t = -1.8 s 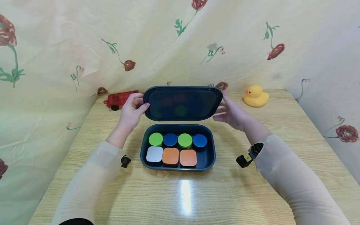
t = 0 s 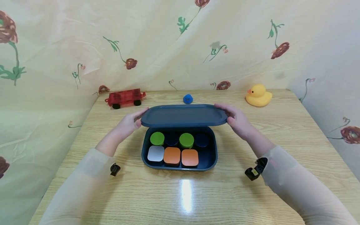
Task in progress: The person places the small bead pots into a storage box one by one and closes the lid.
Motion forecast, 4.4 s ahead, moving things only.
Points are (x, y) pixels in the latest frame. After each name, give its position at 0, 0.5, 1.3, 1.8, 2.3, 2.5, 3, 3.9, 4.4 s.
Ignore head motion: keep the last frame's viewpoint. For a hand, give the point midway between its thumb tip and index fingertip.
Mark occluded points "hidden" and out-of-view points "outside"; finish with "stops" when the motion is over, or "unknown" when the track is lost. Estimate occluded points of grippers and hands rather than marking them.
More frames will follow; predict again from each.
dark blue box lid: (184, 116) (182, 124) (181, 137) (180, 143) stops
left hand: (150, 113) (149, 120) (151, 135) (153, 143) (153, 145) (153, 146) (156, 141) (159, 145) (160, 145)
right hand: (226, 110) (226, 118) (223, 135) (221, 142) (219, 144) (218, 145) (215, 143) (212, 145) (213, 146)

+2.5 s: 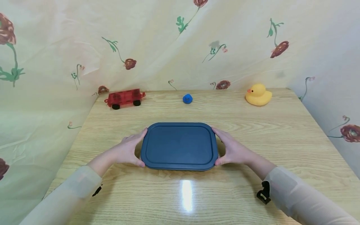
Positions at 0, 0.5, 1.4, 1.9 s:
left hand: (153, 147) (156, 141) (159, 145) (160, 145)

